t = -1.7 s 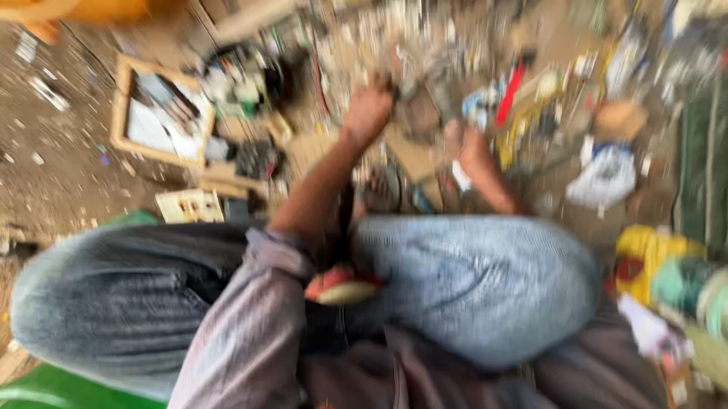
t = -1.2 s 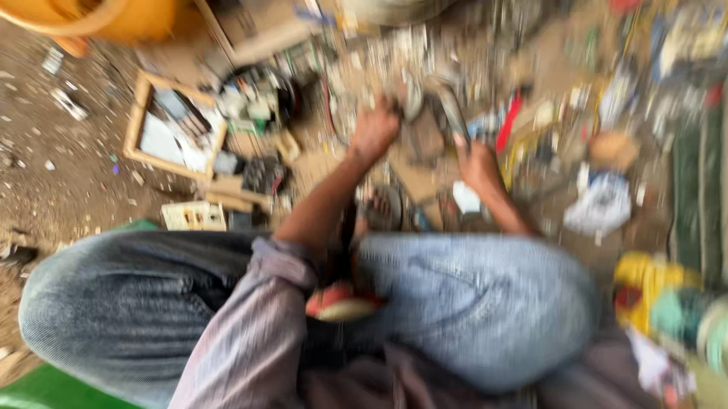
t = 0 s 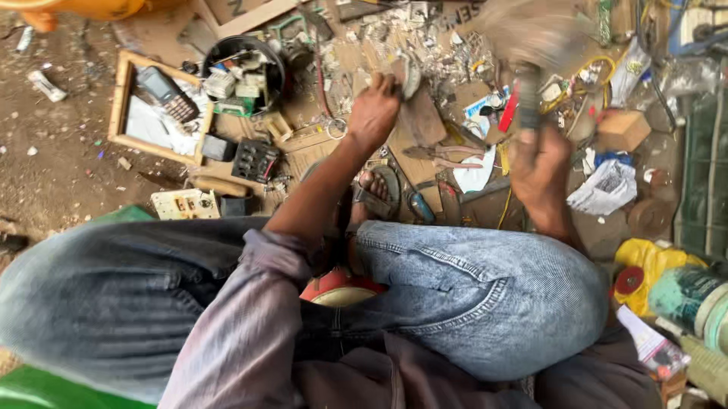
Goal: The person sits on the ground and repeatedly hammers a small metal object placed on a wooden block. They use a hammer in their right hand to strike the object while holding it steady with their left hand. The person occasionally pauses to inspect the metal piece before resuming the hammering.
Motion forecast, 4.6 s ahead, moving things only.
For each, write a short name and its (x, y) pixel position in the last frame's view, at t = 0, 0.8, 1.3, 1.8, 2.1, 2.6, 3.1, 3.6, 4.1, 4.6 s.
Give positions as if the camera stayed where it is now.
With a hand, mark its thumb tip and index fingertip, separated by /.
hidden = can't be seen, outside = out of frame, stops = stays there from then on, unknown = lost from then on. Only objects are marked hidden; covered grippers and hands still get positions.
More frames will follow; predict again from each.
metal-handled hammer: (528, 91) (483, 128) (449, 113) (454, 110) (471, 119) (529, 108) (459, 110) (468, 100) (479, 120) (455, 111)
curved grey metal piece: (406, 77) (416, 109) (403, 97) (404, 100) (403, 80) (408, 87) (402, 80) (402, 80) (412, 95) (416, 97)
left hand: (388, 105)/(395, 92) (411, 124)/(412, 104) (396, 113)/(387, 97) (404, 114)/(396, 95) (395, 104)/(390, 89) (393, 108)/(397, 84) (420, 117)/(389, 67) (414, 132)/(375, 71) (402, 100)/(396, 79) (407, 100)/(392, 108)
right hand: (525, 140)/(525, 151) (480, 153)/(474, 172) (456, 150)/(462, 156) (467, 145)/(474, 153) (475, 121)/(481, 122) (515, 137)/(527, 145) (473, 148)/(482, 143) (471, 126)/(474, 130) (479, 155)/(477, 168) (460, 145)/(459, 151)

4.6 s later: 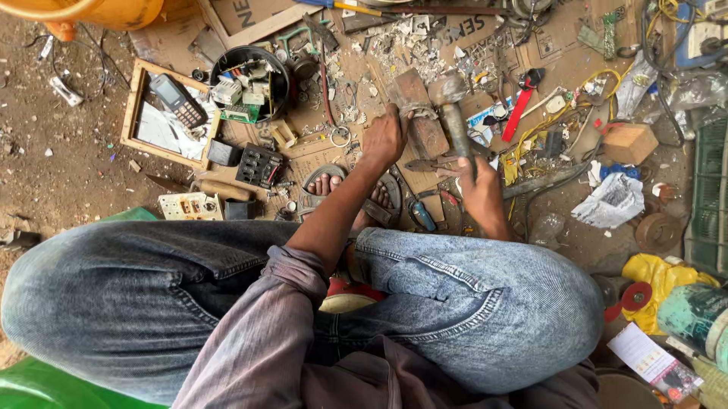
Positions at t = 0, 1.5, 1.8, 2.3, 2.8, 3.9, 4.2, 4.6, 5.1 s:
metal-handled hammer: (456, 127) (477, 136) (480, 137) (482, 139) (470, 122) (559, 93) (491, 106) (462, 129) (474, 145)
curved grey metal piece: (417, 111) (418, 101) (414, 99) (413, 97) (413, 101) (410, 88) (413, 87) (417, 104) (424, 118)
left hand: (409, 115)/(393, 121) (424, 121)/(401, 75) (415, 116)/(406, 90) (407, 120)/(403, 103) (385, 124)/(398, 108) (386, 110)/(391, 99) (391, 118)/(396, 110) (398, 117)/(399, 113) (397, 128)/(407, 121)
right hand: (460, 161)/(459, 166) (476, 168)/(471, 178) (477, 165)/(476, 178) (477, 173)/(477, 186) (476, 157)/(478, 168) (529, 125)/(527, 131) (495, 141)/(496, 157) (468, 155)/(473, 175) (477, 160)/(477, 182)

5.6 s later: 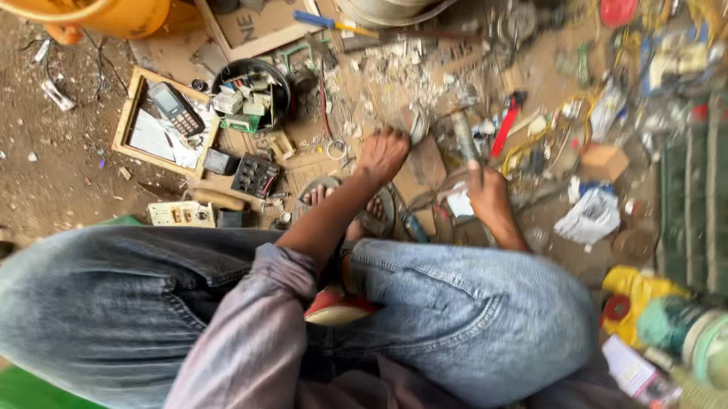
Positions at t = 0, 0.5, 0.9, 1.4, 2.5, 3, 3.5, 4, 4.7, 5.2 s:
metal-handled hammer: (465, 139) (476, 136) (454, 121) (474, 105) (466, 125) stops
curved grey metal piece: (416, 123) (419, 112) (411, 100) (383, 95) (420, 129) (440, 105) (320, 69) (234, 44) (284, 39) (299, 36)
reddish-brown wooden block: (423, 155) (423, 155) (423, 155) (423, 155) (423, 155) (423, 155) (389, 60) (397, 83) stops
left hand: (395, 139)/(397, 133) (401, 136)/(400, 132) (395, 117)/(396, 112) (384, 115)/(375, 111) (397, 111)/(389, 133) (422, 115)/(418, 85) unknown
right hand: (467, 156)/(471, 174) (476, 158)/(472, 173) (461, 142)/(459, 154) (473, 127)/(484, 133) (427, 154)/(437, 107) (482, 146)/(511, 100) (376, 85)/(366, 78) (363, 94)/(359, 82) (461, 253)/(459, 238) (465, 266)/(465, 248)

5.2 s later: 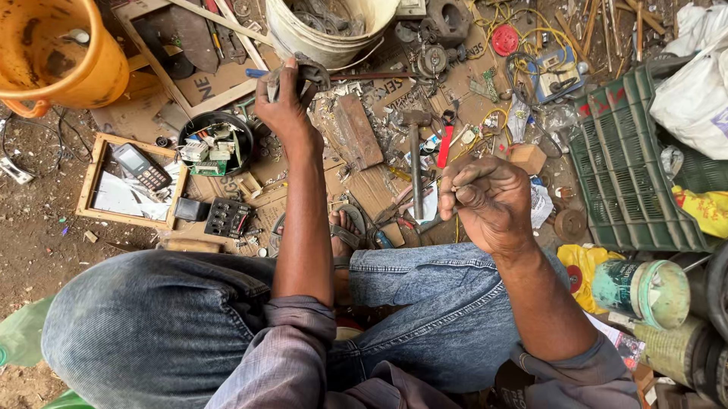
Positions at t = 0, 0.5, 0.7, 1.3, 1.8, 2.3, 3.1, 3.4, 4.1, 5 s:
metal-handled hammer: (415, 159) (415, 159) (415, 159) (415, 159) (415, 159) (415, 159) (415, 137) (431, 135) (457, 151) (478, 131)
curved grey metal piece: (300, 78) (308, 93) (314, 86) (387, 92) (450, 126) (459, 128) (364, 124) (365, 128) (363, 137) (363, 136)
left hand: (287, 61)/(284, 67) (305, 77)/(296, 75) (314, 70)/(307, 64) (380, 89)/(381, 80) (437, 99)/(454, 107) (437, 132)/(454, 113) (349, 150)/(353, 143) (347, 153)/(352, 144) (348, 165)/(349, 157) (347, 167)/(348, 149)
right hand: (464, 192)/(461, 179) (415, 196)/(416, 192) (467, 121)/(465, 115) (490, 111)/(492, 85) (463, 156)/(479, 107) (478, 145)/(486, 113) (410, 170)/(421, 162) (428, 164)/(428, 168) (431, 178)/(438, 169) (448, 154)/(451, 154)

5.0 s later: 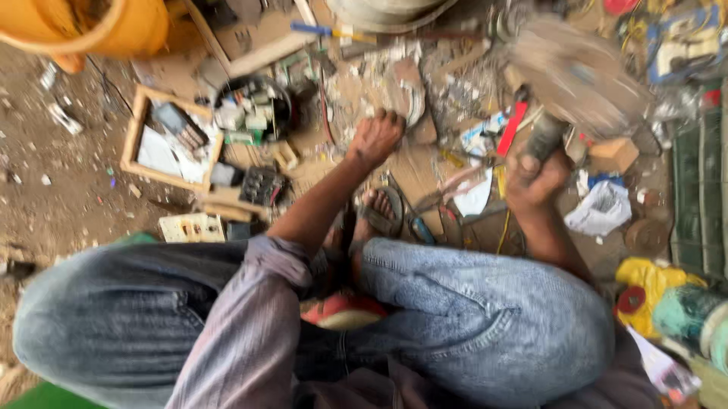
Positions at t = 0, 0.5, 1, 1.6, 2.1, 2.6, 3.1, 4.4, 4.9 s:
metal-handled hammer: (551, 123) (544, 118) (532, 93) (457, 114) (498, 111) (439, 108) (460, 127) (450, 108) (462, 95)
curved grey metal piece: (412, 100) (413, 91) (412, 82) (408, 93) (423, 103) (401, 74) (378, 62) (413, 83) (419, 82)
left hand: (389, 135)/(392, 114) (390, 128)/(392, 110) (389, 125)/(391, 105) (388, 123)/(392, 111) (408, 115)/(411, 103) (394, 93)/(387, 98) (389, 83)/(374, 59) (405, 103)/(407, 75) (413, 96)/(405, 80)
right hand: (505, 144)/(511, 142) (500, 134)/(508, 135) (489, 121)/(498, 124) (476, 121)/(482, 126) (495, 145)/(488, 163) (448, 135)/(459, 139) (463, 158)/(462, 175) (456, 144)/(462, 149) (465, 135)/(467, 140)

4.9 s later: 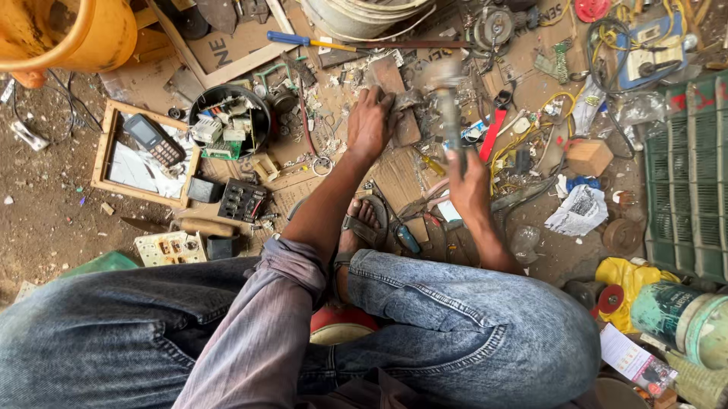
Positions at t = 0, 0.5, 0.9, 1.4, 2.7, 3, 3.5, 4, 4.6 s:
metal-handled hammer: (449, 116) (465, 113) (452, 143) (446, 152) (526, 96) (444, 128) stops
curved grey metal piece: (405, 100) (406, 106) (405, 125) (402, 132) (401, 92) (403, 114) (399, 109) (405, 102) (403, 94)
left hand: (399, 114)/(391, 97) (396, 118)/(394, 99) (387, 134)/(393, 114) (384, 119)/(384, 102) (387, 103)/(384, 89) (381, 111)/(386, 95) (384, 115)/(387, 100) (388, 110)/(388, 98) (386, 102)/(386, 89)
right hand: (452, 154)/(454, 159) (468, 156)/(468, 156) (450, 170)/(454, 171) (446, 169)/(449, 172) (501, 139)/(500, 148) (444, 141)/(451, 150) (444, 154)/(449, 160) (450, 156)/(459, 162) (446, 149)/(449, 156)

